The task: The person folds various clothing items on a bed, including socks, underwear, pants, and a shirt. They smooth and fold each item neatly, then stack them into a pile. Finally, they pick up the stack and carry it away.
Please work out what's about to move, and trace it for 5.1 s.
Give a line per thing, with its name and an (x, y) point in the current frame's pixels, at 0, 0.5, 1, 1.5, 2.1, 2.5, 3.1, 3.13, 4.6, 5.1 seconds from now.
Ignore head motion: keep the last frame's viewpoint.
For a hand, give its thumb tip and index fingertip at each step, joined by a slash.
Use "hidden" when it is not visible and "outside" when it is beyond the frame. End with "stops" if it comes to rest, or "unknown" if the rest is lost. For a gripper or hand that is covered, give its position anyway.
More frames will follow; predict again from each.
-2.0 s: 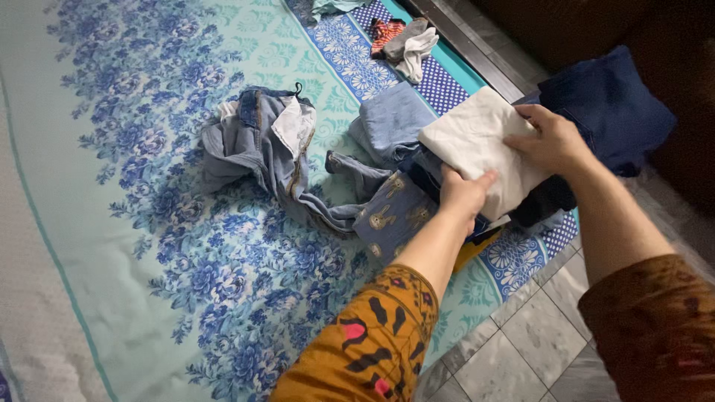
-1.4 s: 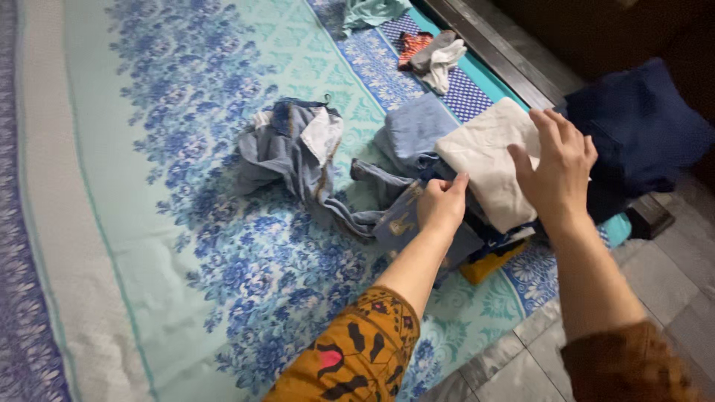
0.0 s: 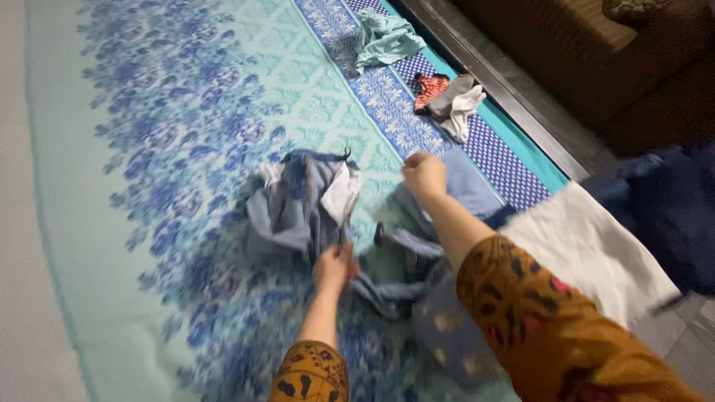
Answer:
pair of white socks: (467, 104) (467, 104) (447, 97) (342, 131) (297, 308) (290, 308) (266, 325) (257, 336) outside outside
pair of gray socks: (450, 96) (450, 96) (429, 79) (314, 119) (263, 323) (282, 329) (273, 338) stops
orange striped socks: (429, 90) (429, 90) (411, 90) (303, 151) (243, 349) (254, 354) (264, 358) stops
single white sock with logo: (457, 124) (456, 113) (454, 102) (352, 132) (329, 317) (314, 329) (304, 327) stops
left hand: (351, 246)/(347, 256) (350, 270)/(353, 290) (348, 275)/(337, 286) (339, 259)/(344, 268) (270, 328)/(288, 324) (281, 360)/(267, 344) (241, 366)/(206, 348) (237, 376)/(188, 353) outside outside
right hand: (405, 165)/(407, 160) (439, 120)/(479, 110) (412, 111)/(421, 107) (314, 175)/(319, 165) (311, 366)/(299, 350) (318, 341)/(328, 324) (284, 326)/(280, 298) (271, 339)/(262, 309) outside outside

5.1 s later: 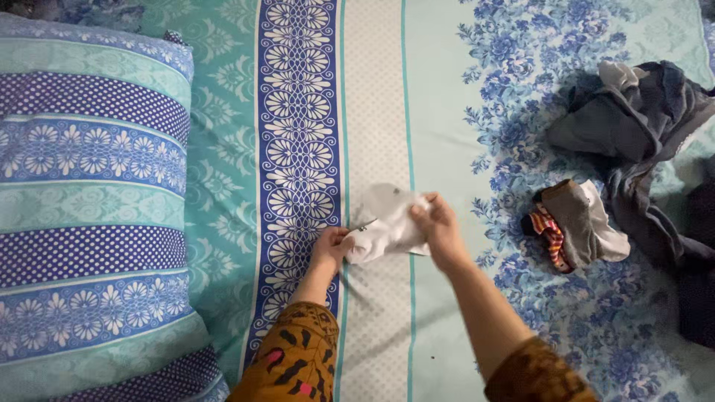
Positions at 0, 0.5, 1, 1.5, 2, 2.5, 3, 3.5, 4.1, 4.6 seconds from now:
pair of white socks: (387, 226) (383, 235) (389, 238) (398, 235) (398, 239) (383, 242) (388, 240) (388, 236) (389, 247) (387, 249)
left hand: (354, 238)/(350, 233) (355, 237)/(349, 235) (354, 233)/(348, 235) (387, 230)/(386, 233) (384, 240)/(390, 232) (382, 233)/(383, 228) (386, 236)/(371, 225) (386, 241)/(373, 221) (377, 232)/(383, 232) (396, 246)/(383, 231)
right hand: (413, 209)/(412, 204) (387, 242)/(385, 214) (381, 269)/(396, 224) (387, 273)/(398, 235) (420, 232)/(432, 228) (398, 238)/(387, 232) (402, 274)/(387, 266) (401, 279)/(390, 271) (401, 282)/(390, 277) (402, 276)/(389, 268)

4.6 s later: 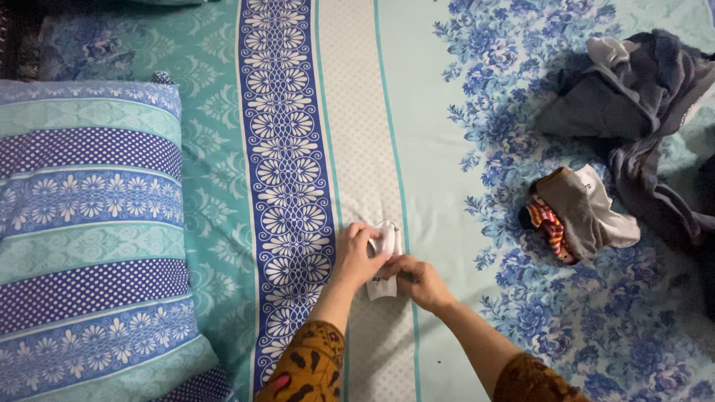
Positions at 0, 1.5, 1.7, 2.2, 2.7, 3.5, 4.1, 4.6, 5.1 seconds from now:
pair of white socks: (383, 255) (387, 248) (389, 248) (390, 244) (390, 242) (390, 245) (393, 241) (392, 248) (389, 243)
left hand: (391, 251)/(377, 238) (380, 241)/(379, 241) (377, 251)/(386, 242) (381, 250)/(386, 243) (380, 250)/(385, 242) (381, 243)/(378, 237) (386, 253)/(393, 244) (385, 247)/(384, 242) (390, 267)/(387, 251)
right hand: (401, 280)/(387, 274) (398, 264)/(392, 254) (396, 261)/(396, 254) (399, 268)/(391, 263) (399, 269)/(392, 262) (401, 270)/(390, 261) (402, 266)/(399, 254) (397, 258)/(398, 248) (397, 256)/(399, 249)

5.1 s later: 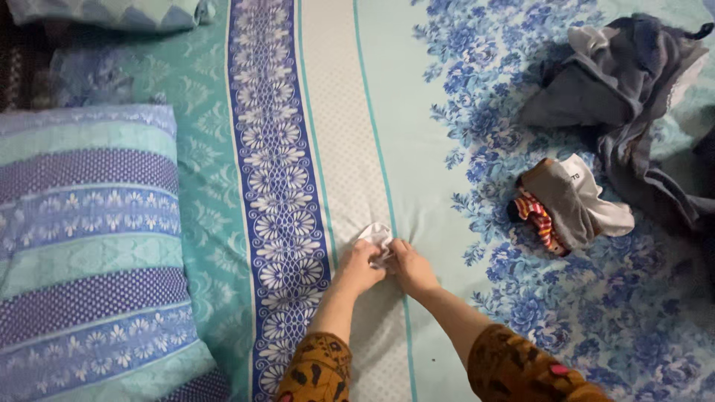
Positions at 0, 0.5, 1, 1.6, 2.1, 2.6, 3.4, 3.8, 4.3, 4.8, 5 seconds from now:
pair of white socks: (378, 243) (379, 241) (378, 243) (374, 238) (427, 237) (694, 224) outside outside hidden hidden hidden
pair of gray socks: (559, 202) (559, 202) (559, 202) (559, 202) (559, 202) (559, 202) (559, 202) (559, 202) (536, 191) (370, 256) (371, 252)
left hand: (382, 267)/(379, 252) (381, 244)/(373, 244) (373, 236)/(371, 234) (383, 240)/(353, 235) (427, 256)/(435, 239) (552, 285)/(553, 269) (636, 275)/(640, 261) (586, 247)/(585, 237) (453, 256)/(451, 249) (338, 250)/(349, 245) (360, 260)/(339, 249)
right hand: (389, 256)/(391, 249) (383, 237)/(392, 235) (387, 236)/(391, 241) (387, 232)/(395, 236) (448, 233)/(424, 238) (685, 224)/(682, 207) outside outside (541, 204)/(554, 198) (393, 261)/(385, 237) (390, 267)/(392, 248)

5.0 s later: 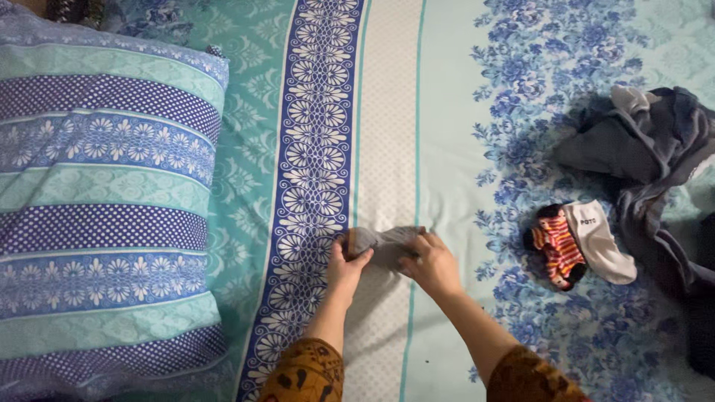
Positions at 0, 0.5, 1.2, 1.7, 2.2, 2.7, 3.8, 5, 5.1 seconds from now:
pair of gray socks: (385, 245) (389, 243) (400, 232) (416, 239) (416, 232) (413, 228) (415, 228) (410, 233) (410, 237)
left hand: (372, 250)/(352, 236) (358, 247)/(366, 231) (388, 218)/(364, 190) (424, 245)/(431, 217) (422, 235)/(424, 210) (434, 272)/(426, 221) (407, 244)/(406, 239) (386, 257)/(405, 236) (387, 260)/(405, 239)
right hand: (401, 263)/(407, 245) (413, 243)/(430, 228) (432, 241)/(436, 236) (435, 241)/(434, 238) (437, 240)/(433, 238) (429, 238)/(435, 240) (406, 244)/(411, 236) (430, 203)/(436, 202) (422, 194)/(431, 195)

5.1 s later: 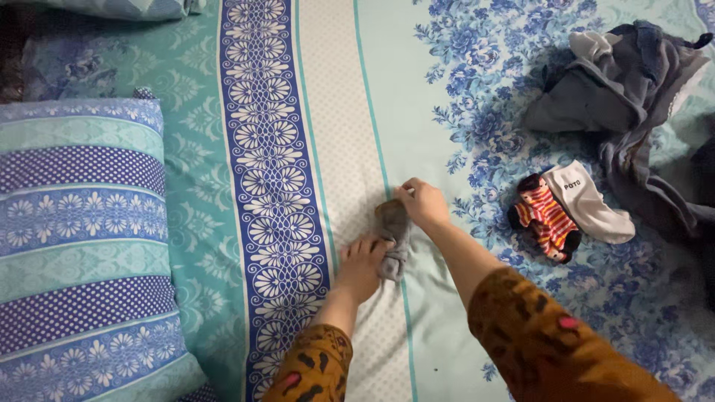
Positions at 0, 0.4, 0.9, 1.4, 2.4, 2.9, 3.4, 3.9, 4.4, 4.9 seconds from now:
pair of gray socks: (392, 239) (389, 241) (392, 243) (392, 237) (396, 237) (390, 240) (394, 241) (405, 247) (407, 246) (416, 246)
left hand: (373, 268)/(388, 242) (379, 265)/(391, 243) (385, 253)/(394, 246) (388, 235)/(376, 225) (383, 249)/(388, 242) (380, 253)/(375, 250) (387, 247)/(373, 254) (388, 255)/(390, 235) (393, 250)/(376, 250) (406, 243)/(396, 245)
right hand: (395, 191)/(405, 190) (394, 221)/(395, 214) (397, 242)/(391, 232) (400, 233)/(396, 229) (400, 252)/(398, 246) (404, 257)/(403, 253) (410, 234)/(416, 236) (418, 256)/(415, 237) (422, 247)/(428, 241) (427, 245)/(428, 239)

